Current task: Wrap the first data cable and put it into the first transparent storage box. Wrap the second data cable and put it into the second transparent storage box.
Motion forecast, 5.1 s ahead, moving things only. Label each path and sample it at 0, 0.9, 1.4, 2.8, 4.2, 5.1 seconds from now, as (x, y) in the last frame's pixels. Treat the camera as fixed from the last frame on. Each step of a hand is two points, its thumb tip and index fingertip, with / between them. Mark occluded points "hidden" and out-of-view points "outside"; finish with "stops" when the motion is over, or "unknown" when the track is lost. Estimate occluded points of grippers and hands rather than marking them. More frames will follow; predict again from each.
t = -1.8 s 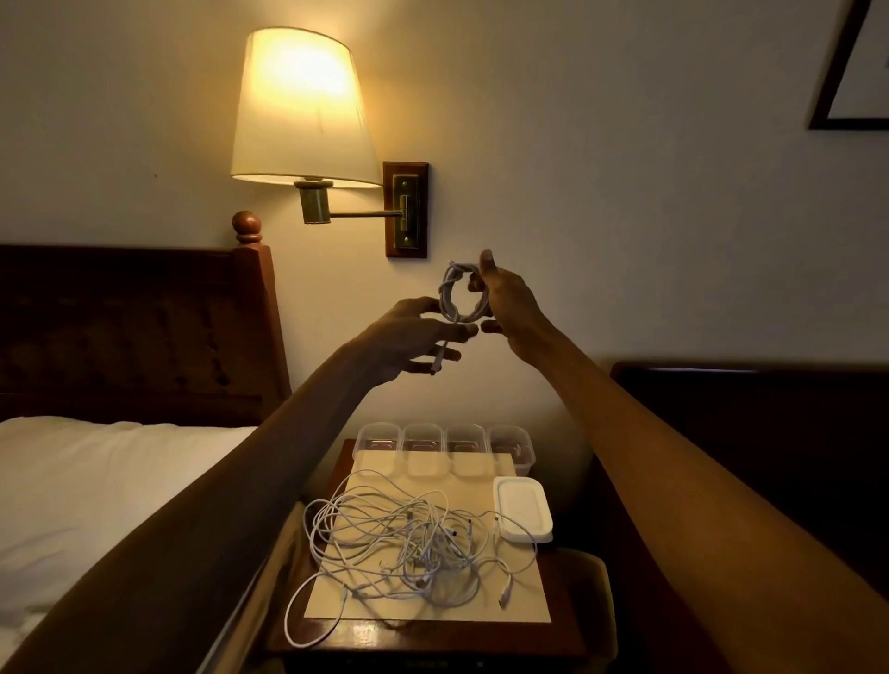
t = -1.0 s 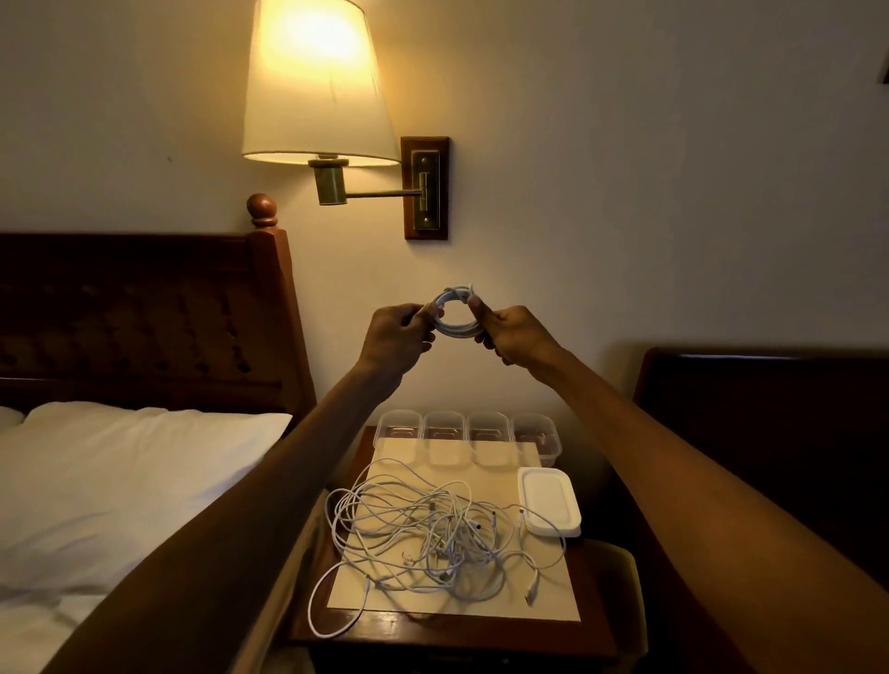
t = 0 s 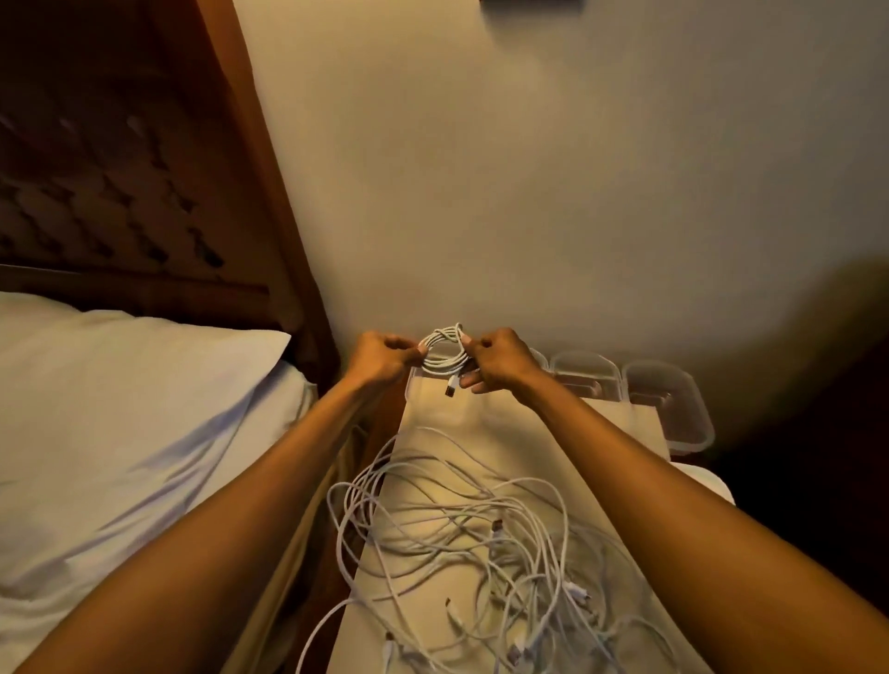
coiled white data cable: (444, 353) (451, 382) (456, 382) (460, 388) (453, 413) (453, 413)
white USB data cable: hidden hidden hidden hidden (413, 455) (706, 122)
left hand: (428, 351)/(428, 353) (426, 369)/(426, 368) (437, 373)/(437, 369) (459, 384)/(464, 378) (387, 449)/(393, 437) (597, 82)/(617, 81)
right hand: (464, 335)/(461, 358) (465, 374)/(480, 378) (471, 380)/(483, 388) (467, 381)/(482, 385) (421, 499)/(428, 505) (763, 207)/(764, 122)

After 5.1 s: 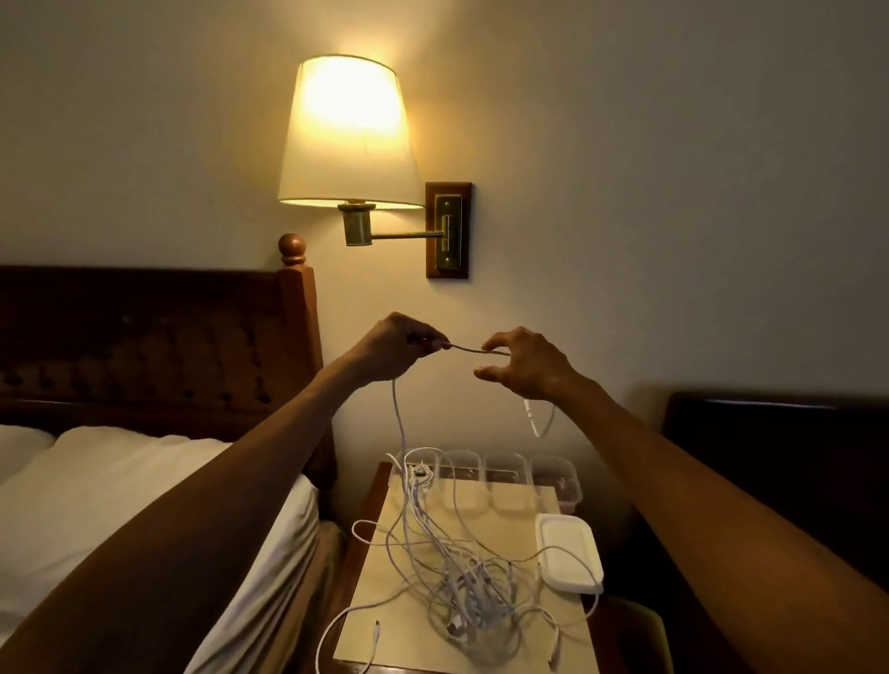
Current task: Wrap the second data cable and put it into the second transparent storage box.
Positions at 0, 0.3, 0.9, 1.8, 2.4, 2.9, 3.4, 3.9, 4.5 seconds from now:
white USB data cable: (464, 349) (458, 333) (477, 304) (484, 272) (479, 288) (463, 251) (498, 247) (485, 236) (503, 224)
left hand: (437, 343)/(445, 341) (449, 347)/(454, 342) (442, 321)/(452, 330) (433, 282)/(446, 289) (438, 361)/(444, 367) (443, 258)/(441, 268) (441, 257)/(449, 266) (394, 258)/(402, 253) (408, 259)/(411, 281)
right hand: (475, 366)/(485, 346) (479, 335)/(477, 346) (495, 356)/(515, 333) (542, 290)/(526, 306) (529, 258)/(520, 282) (494, 250)/(490, 278) (555, 236)/(548, 268) (567, 244)/(554, 277) (573, 221)/(558, 253)

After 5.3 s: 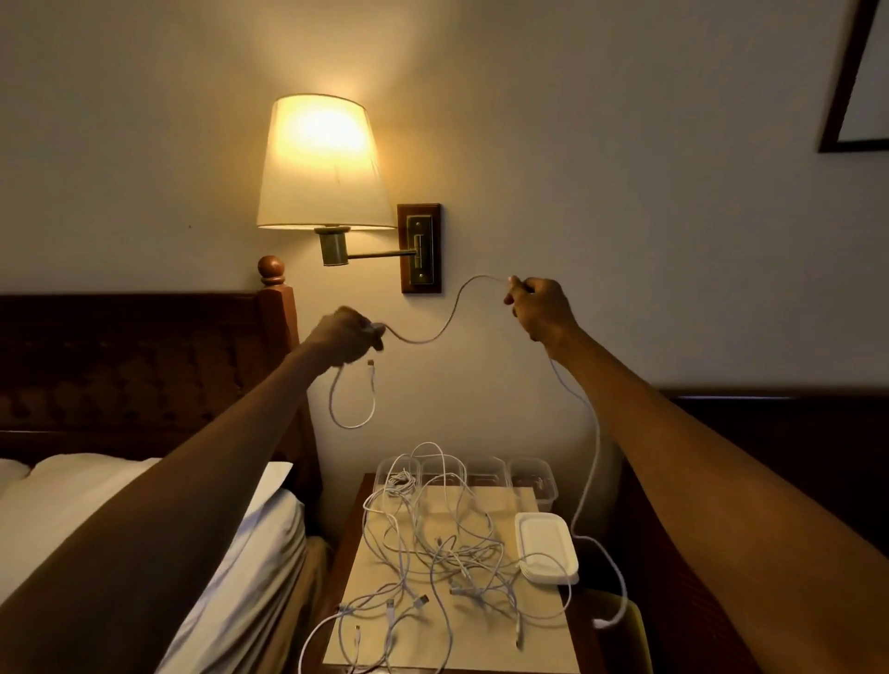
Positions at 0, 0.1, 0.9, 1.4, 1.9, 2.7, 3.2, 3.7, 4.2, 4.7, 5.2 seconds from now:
white USB data cable: (481, 278) (468, 282) (466, 271) (451, 296) (455, 292) (456, 297) (463, 299) (433, 291) (491, 337) (485, 349) (464, 341)
left hand: (382, 329)/(379, 344) (399, 359)/(392, 365) (439, 284)/(449, 285) (450, 325)/(452, 291) (448, 306)/(452, 287) (453, 306)/(454, 290) (444, 316)/(455, 309) (404, 336)/(409, 318) (465, 349)/(467, 355) (478, 318)/(483, 321) (448, 292)/(452, 290)
right hand: (512, 275)/(506, 303) (496, 278)/(491, 306) (475, 255)/(481, 283) (459, 278)/(463, 309) (466, 275)/(467, 302) (467, 291)/(472, 316) (473, 281)/(475, 307) (462, 272)/(466, 284) (496, 286)/(490, 289) (463, 324)/(444, 345) (464, 300)/(433, 333)

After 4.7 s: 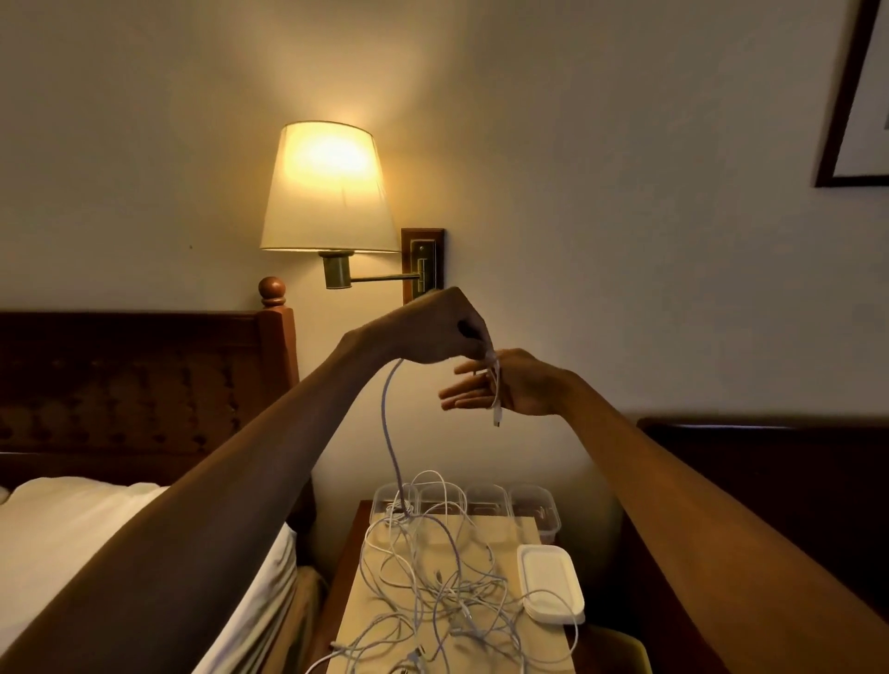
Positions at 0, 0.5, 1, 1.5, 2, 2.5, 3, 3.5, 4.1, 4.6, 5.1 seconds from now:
white USB data cable: (495, 379) (473, 371) (478, 351) (480, 352) (492, 353) (510, 344) (508, 361) (494, 375) (503, 339) (507, 355) (504, 353)
left hand: (489, 348)/(493, 351) (457, 320)/(461, 319) (442, 315)/(448, 322) (454, 290)/(461, 293) (438, 343)/(449, 352) (479, 383)/(496, 385) (470, 403)/(482, 413) (465, 336)/(463, 332) (462, 361)/(478, 364) (482, 362)/(487, 366) (453, 309)/(456, 305)
right hand: (471, 352)/(451, 374) (473, 329)/(441, 362) (475, 325)/(465, 342) (471, 333)/(435, 352) (493, 314)/(463, 331) (503, 298)/(490, 309) (504, 312)/(494, 327) (473, 345)/(440, 376) (503, 293)/(462, 312) (492, 314)/(483, 336) (492, 314)/(457, 352)

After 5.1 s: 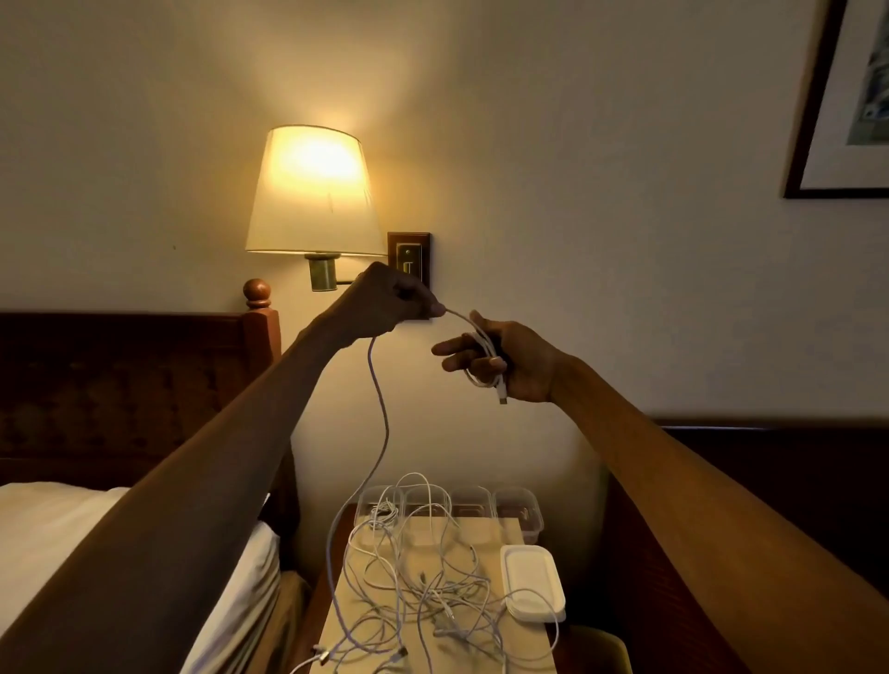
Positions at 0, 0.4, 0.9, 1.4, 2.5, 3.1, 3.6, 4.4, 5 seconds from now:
white USB data cable: (485, 354) (488, 322) (487, 343) (471, 364) (477, 343) (520, 304) (505, 339) (485, 360) (509, 328)
left hand: (436, 311)/(438, 308) (445, 327)/(456, 336) (454, 360)/(465, 377) (439, 317)/(441, 314) (455, 335)/(453, 353) (440, 377)/(458, 380) (476, 387)/(486, 401) (452, 326)/(454, 325) (474, 400)/(492, 398)
right hand: (474, 317)/(440, 354) (490, 283)/(454, 297) (478, 301)/(465, 322) (464, 314)/(457, 364) (485, 289)/(492, 329) (528, 267)/(503, 273) (503, 300)/(487, 314) (494, 315)/(474, 345) (518, 289)/(494, 301)

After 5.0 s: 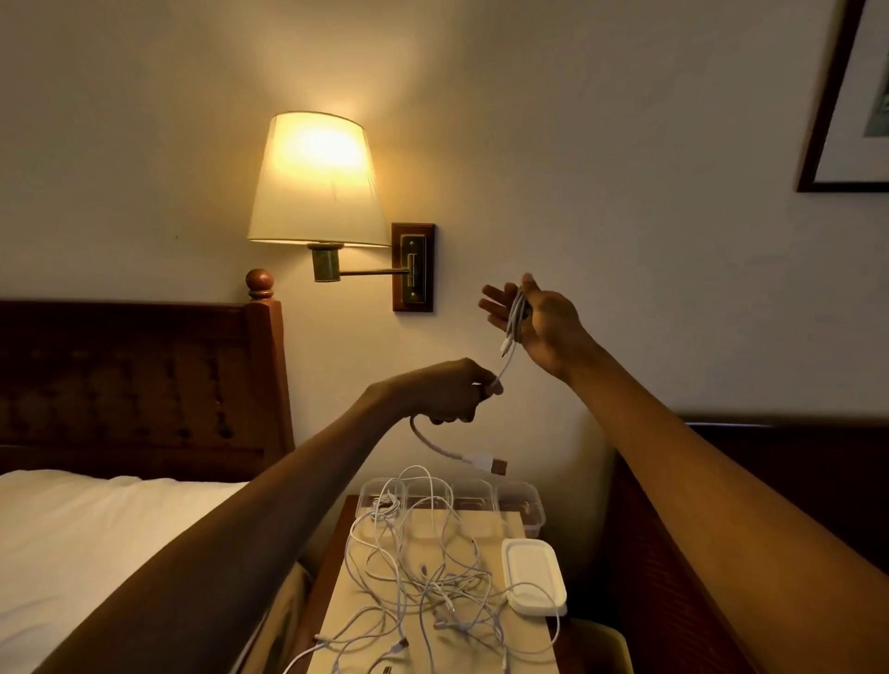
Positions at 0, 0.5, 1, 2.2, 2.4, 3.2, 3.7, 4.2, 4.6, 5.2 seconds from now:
white USB data cable: (515, 320) (506, 369) (503, 356) (514, 347) (510, 347) (504, 343) (488, 348) (513, 353) (511, 372) (488, 349)
left hand: (478, 393)/(497, 391) (463, 340)/(471, 340) (426, 308)/(429, 315) (489, 327)/(496, 335) (486, 329)/(494, 340) (497, 351)/(496, 335) (461, 367)/(464, 327) (423, 340)/(444, 340) (392, 316)/(403, 316) (463, 346)/(477, 345)
right hand: (525, 280)/(500, 292) (490, 336)/(478, 373) (499, 312)/(523, 340) (514, 309)/(544, 334) (512, 308)/(539, 335) (503, 306)/(515, 332) (489, 309)/(495, 333) (520, 318)/(523, 341) (512, 345)/(515, 357) (491, 321)/(498, 334)

